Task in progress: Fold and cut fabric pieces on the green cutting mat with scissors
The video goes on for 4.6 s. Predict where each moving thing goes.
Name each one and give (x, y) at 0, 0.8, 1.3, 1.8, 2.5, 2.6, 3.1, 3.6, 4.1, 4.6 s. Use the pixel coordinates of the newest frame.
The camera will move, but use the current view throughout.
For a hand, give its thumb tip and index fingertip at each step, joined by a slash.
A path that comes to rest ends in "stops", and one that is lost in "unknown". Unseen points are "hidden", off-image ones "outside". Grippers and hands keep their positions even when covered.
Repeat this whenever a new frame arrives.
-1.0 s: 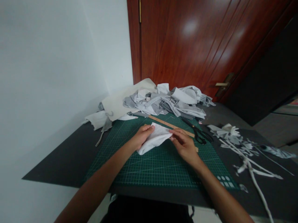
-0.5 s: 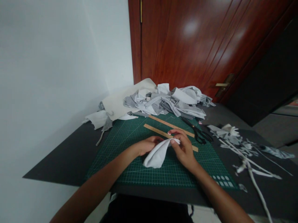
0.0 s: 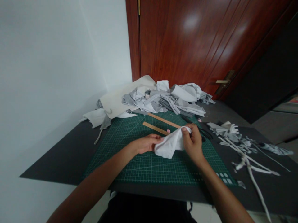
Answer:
white fabric piece: (171, 143) (172, 153) (168, 153) (166, 151) (166, 140) (166, 139) (166, 140) (164, 133) (164, 142) (163, 142)
left hand: (165, 142)/(164, 143) (161, 138)/(173, 142) (170, 144)/(167, 144) (169, 145)/(163, 145) (161, 134)/(155, 133) (160, 134)/(154, 133) (159, 140)/(153, 139) (155, 127)/(150, 126) (161, 134)/(157, 123) (164, 137)/(157, 122)
right hand: (184, 128)/(183, 131) (174, 131)/(174, 135) (171, 132)/(171, 136) (170, 132)/(171, 136) (178, 128)/(178, 132) (178, 127)/(179, 132) (178, 127)/(182, 133) (180, 128)/(183, 132) (176, 130)/(177, 132) (163, 139)/(165, 144)

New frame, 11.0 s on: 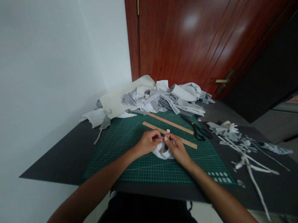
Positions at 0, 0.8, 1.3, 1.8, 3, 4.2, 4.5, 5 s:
white fabric piece: (162, 151) (162, 151) (162, 148) (159, 136) (162, 135) (157, 152) (158, 154) (159, 155)
left hand: (163, 139)/(161, 140) (167, 142)/(162, 140) (161, 133)/(159, 135) (145, 120)/(144, 122) (144, 121)/(145, 122) (156, 133)/(156, 135) (159, 134)/(159, 137) (160, 134)/(160, 137)
right hand: (164, 137)/(165, 143) (163, 140)/(163, 142) (166, 135)/(166, 138) (170, 133)/(174, 129) (178, 128)/(179, 129) (164, 147)/(161, 147) (163, 146)/(162, 147) (161, 147)/(159, 148)

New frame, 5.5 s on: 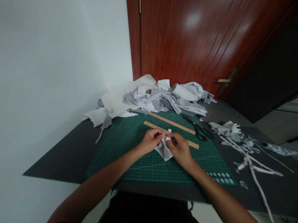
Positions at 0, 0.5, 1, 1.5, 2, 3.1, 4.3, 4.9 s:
white fabric piece: (164, 149) (164, 150) (164, 150) (168, 144) (168, 138) (176, 132) (167, 135) (168, 135)
left hand: (166, 136)/(164, 137) (168, 137)/(166, 138) (168, 136)/(166, 140) (168, 138)/(166, 129) (164, 132)/(162, 137) (170, 143)/(168, 144) (167, 136)/(165, 129) (167, 137)/(167, 130)
right hand: (167, 140)/(166, 139) (166, 140)/(165, 139) (166, 141)/(165, 141) (170, 135)/(171, 136) (175, 130)/(176, 133) (186, 125)/(187, 128) (175, 130)/(176, 133) (176, 129)/(178, 133)

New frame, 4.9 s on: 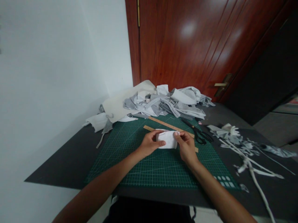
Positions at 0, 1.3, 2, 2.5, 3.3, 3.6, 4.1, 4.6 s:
white fabric piece: (168, 139) (168, 140) (167, 140) (165, 141) (165, 140) (166, 141) (167, 140) (165, 148)
left hand: (166, 141)/(166, 134) (164, 136)/(163, 144) (168, 146)/(167, 136) (165, 137)/(165, 138) (162, 136)/(164, 135) (162, 134)/(160, 137) (163, 136)/(157, 126) (167, 141)/(167, 142)
right hand: (175, 133)/(177, 136) (177, 132)/(180, 137) (174, 134)/(176, 139) (173, 135)/(175, 139) (173, 134)/(176, 138) (175, 134)/(177, 139) (175, 133)/(177, 138) (170, 139)/(172, 142)

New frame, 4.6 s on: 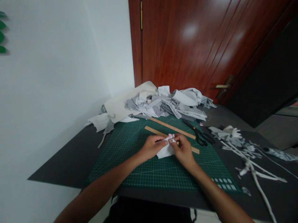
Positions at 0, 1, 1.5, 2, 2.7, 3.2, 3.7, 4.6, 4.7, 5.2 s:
white fabric piece: (166, 149) (165, 147) (164, 143) (156, 145) (157, 148) (158, 145) (159, 141) (161, 144) (163, 145) (167, 149)
left hand: (168, 142)/(168, 143) (164, 138)/(166, 141) (160, 135)/(162, 137) (154, 137)/(158, 141) (155, 142)/(158, 143) (153, 140)/(158, 140) (156, 135)/(159, 137) (160, 137)/(162, 137) (161, 138)/(164, 138) (165, 140)/(168, 141)
right hand: (171, 140)/(173, 143) (166, 142)/(168, 141) (167, 141)/(173, 143) (160, 153)/(161, 153) (162, 156)/(165, 154) (168, 147)/(167, 149) (169, 142)/(164, 143) (166, 146)/(169, 149) (164, 147)/(169, 147) (168, 142)/(171, 143)

